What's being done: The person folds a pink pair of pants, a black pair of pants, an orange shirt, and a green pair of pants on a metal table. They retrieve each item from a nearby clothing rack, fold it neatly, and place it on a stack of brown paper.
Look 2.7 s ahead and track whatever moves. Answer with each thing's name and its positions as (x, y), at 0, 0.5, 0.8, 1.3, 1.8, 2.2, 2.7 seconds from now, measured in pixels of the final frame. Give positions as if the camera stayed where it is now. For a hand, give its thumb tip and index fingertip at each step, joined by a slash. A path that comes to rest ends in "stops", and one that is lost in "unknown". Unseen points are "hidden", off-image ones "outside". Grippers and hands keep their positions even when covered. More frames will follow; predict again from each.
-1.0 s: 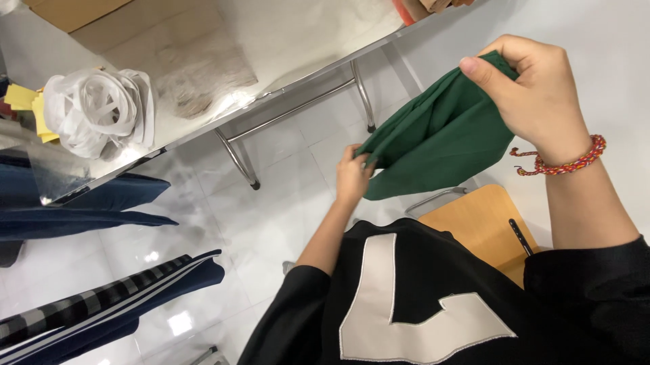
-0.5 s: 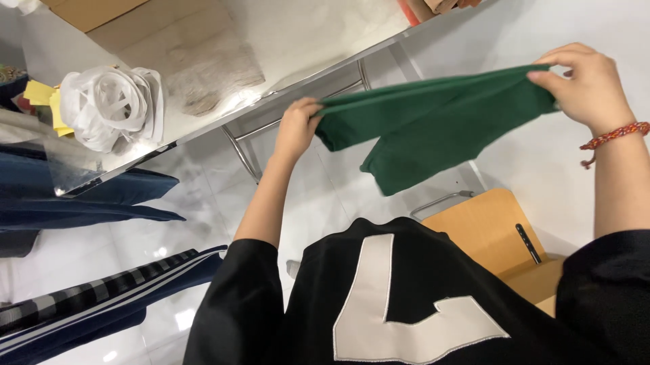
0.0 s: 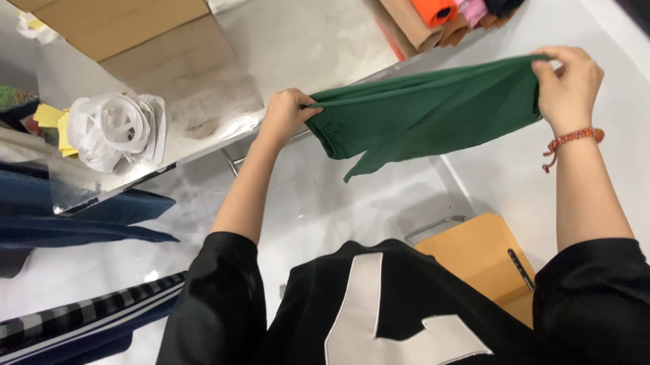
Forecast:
green garment: (432, 114) outside outside outside outside outside (299, 7)
left hand: (319, 110)/(317, 109) outside outside outside outside (203, 41)/(200, 44) (234, 15)/(242, 20)
right hand: (540, 61)/(533, 52) outside outside outside outside (328, 64)/(320, 58) (304, 116)/(298, 114)

